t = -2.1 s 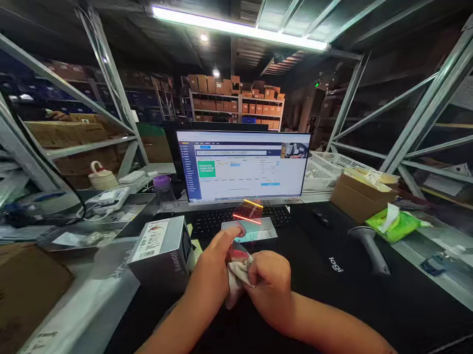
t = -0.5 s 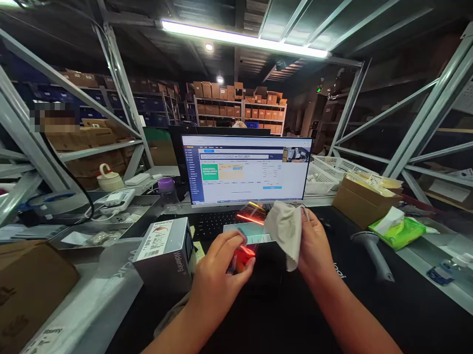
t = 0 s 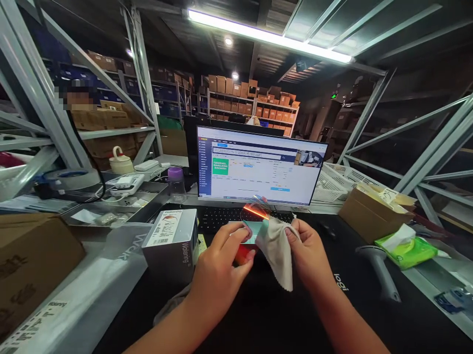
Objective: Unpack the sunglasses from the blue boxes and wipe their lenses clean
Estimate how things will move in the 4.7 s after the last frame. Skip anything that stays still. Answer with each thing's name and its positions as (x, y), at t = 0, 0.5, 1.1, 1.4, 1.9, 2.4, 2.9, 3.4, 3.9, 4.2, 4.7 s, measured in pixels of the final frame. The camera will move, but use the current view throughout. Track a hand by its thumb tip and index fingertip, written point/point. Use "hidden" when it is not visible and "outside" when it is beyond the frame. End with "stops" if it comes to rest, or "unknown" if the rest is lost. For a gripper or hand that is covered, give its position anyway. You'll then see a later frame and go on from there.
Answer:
pink sunglasses with red mirrored lens: (251, 231) (264, 231) (259, 232) (269, 236) (263, 235) (260, 242) (265, 271) (264, 285) (267, 288) (259, 294) (267, 289)
light grey cleaning cloth: (277, 250) (259, 275) (261, 263) (286, 253) (265, 268) (311, 225) (289, 269) (277, 278) (299, 282) (276, 284) (294, 283)
left hand: (245, 246)/(250, 236) (245, 252)/(259, 241) (249, 254)/(253, 254) (259, 259)/(264, 255) (254, 250)/(255, 255) (237, 248)/(247, 252) (247, 265)/(249, 274) (260, 279)/(255, 284) (252, 281)/(253, 295) (254, 283)/(248, 296) (247, 277)/(252, 286)
right hand: (284, 226)/(296, 243) (258, 252)/(284, 258) (251, 258)/(276, 275) (288, 224)/(299, 239) (268, 239)/(289, 253) (316, 217)/(333, 228) (290, 277)/(306, 261) (274, 282)/(288, 277) (296, 296)/(320, 275) (273, 296)/(296, 286) (295, 294)/(313, 270)

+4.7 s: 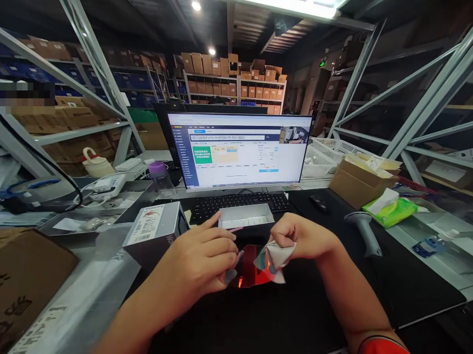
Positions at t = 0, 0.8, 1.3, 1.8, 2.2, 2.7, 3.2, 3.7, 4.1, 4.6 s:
pink sunglasses with red mirrored lens: (250, 266) (251, 262) (248, 258) (249, 256) (252, 296) (254, 271) (257, 252) (226, 209) (237, 214) (254, 225)
light grey cleaning cloth: (276, 258) (287, 247) (294, 240) (277, 245) (264, 279) (270, 258) (285, 234) (237, 229) (243, 236) (268, 233)
left hand: (231, 259)/(236, 267) (231, 261)/(234, 272) (223, 260)/(232, 270) (225, 254)/(231, 266) (248, 273)/(247, 282) (241, 264)/(241, 269) (238, 250)/(243, 257) (220, 229)/(213, 224) (238, 245)/(232, 236) (247, 251)/(253, 244)

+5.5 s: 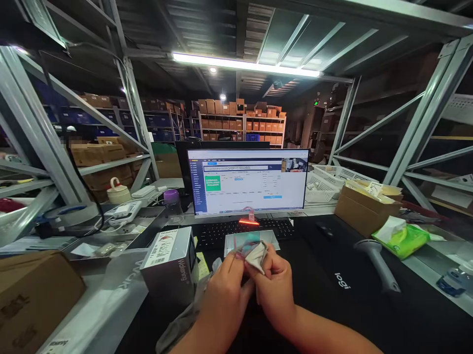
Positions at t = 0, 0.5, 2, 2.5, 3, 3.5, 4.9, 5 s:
pink sunglasses with red mirrored lens: (248, 242) (257, 238) (232, 241) (245, 242) (250, 245) (251, 247) (254, 270) (253, 274)
light grey cleaning cloth: (256, 259) (273, 239) (261, 242) (252, 264) (253, 273) (257, 278) (284, 248) (282, 255)
left hand: (245, 269)/(248, 267) (252, 279)/(250, 244) (210, 248)/(212, 232) (239, 256)/(235, 239) (240, 259)/(239, 239) (241, 263)/(241, 240) (239, 271)/(255, 252) (241, 271)/(255, 253)
right hand: (245, 263)/(271, 283) (265, 245)/(287, 259) (257, 246)/(263, 241) (246, 258)/(260, 260) (245, 266)/(265, 271) (253, 265)/(272, 284) (282, 244)/(293, 249) (278, 254)/(286, 257)

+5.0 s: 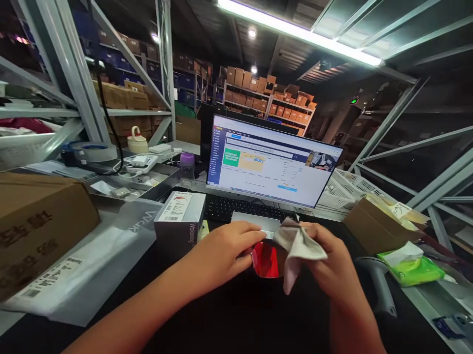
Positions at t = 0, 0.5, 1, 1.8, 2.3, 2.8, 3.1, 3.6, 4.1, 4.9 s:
pink sunglasses with red mirrored lens: (264, 259) (254, 247) (251, 229) (260, 241) (270, 226) (262, 235) (259, 241) (268, 218) (271, 220) (301, 208)
light grey cleaning cloth: (297, 250) (271, 275) (286, 272) (305, 267) stops
grey drawstring pouch: (188, 290) (188, 290) (188, 290) (188, 290) (188, 290) (188, 290) (202, 271) (215, 255) (222, 246) (248, 266)
left hand: (252, 252)/(269, 240) (258, 257)/(266, 255) (232, 226)/(242, 210) (246, 234)/(254, 221) (244, 249)/(238, 188) (237, 214)/(246, 218) (248, 230)/(253, 232) (238, 241)/(238, 231) (219, 259)/(223, 256) (231, 301)/(242, 279)
right hand: (296, 247)/(304, 254) (270, 274)/(281, 277) unknown

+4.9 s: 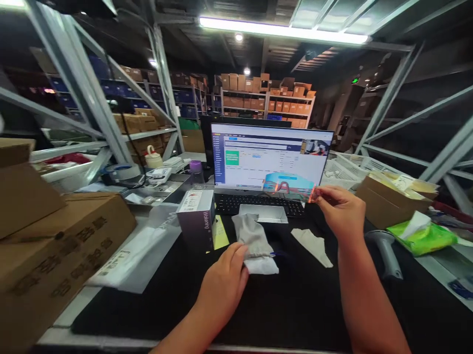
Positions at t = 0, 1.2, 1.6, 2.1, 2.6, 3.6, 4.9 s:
pink sunglasses with red mirrored lens: (289, 188) (290, 323) (295, 286) (282, 291) (282, 280) (266, 275) (266, 274)
grey drawstring pouch: (253, 241) (250, 236) (250, 231) (253, 228) (251, 226) (246, 238) (247, 266)
left hand: (241, 266)/(247, 249) (255, 268)/(257, 275) (257, 263)/(258, 273) (263, 250)/(262, 265) (259, 253)/(260, 267) (248, 273)/(251, 284) (252, 251)/(252, 251)
right hand: (315, 194)/(312, 192) (326, 335)/(326, 335) (314, 319)/(317, 319) (308, 326)/(305, 319) (294, 316)/(295, 321) (287, 305)/(281, 298) (294, 314)/(285, 291)

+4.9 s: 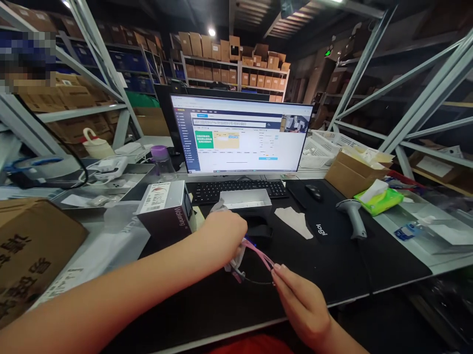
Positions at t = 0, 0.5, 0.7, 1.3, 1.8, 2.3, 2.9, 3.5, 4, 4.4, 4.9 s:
pink sunglasses with red mirrored lens: (255, 263) (259, 261) (257, 254) (249, 253) (240, 261) (221, 261) hidden hidden hidden hidden hidden
grey drawstring pouch: (234, 258) (239, 247) (227, 226) (222, 229) (214, 237) (200, 254) (195, 265) (194, 279) (193, 282) (222, 274) (229, 272)
left hand: (237, 242)/(238, 243) (252, 227)/(256, 237) (221, 253)/(221, 257) (233, 258)/(236, 270) (218, 269)/(220, 285) (200, 286)/(208, 299) (207, 297)/(215, 312) (163, 293)/(165, 281) (212, 317)/(223, 303) (224, 318)/(218, 304) (223, 320)/(221, 342)
right hand: (285, 293)/(276, 278) (280, 267)/(271, 264) (274, 268)/(269, 270) (267, 268)/(257, 266) (268, 262)/(255, 256) (243, 256)/(234, 253) (222, 261)/(219, 269) (220, 278)/(211, 288) (220, 301)/(211, 302) (244, 287)/(241, 297) (258, 290)/(254, 287)

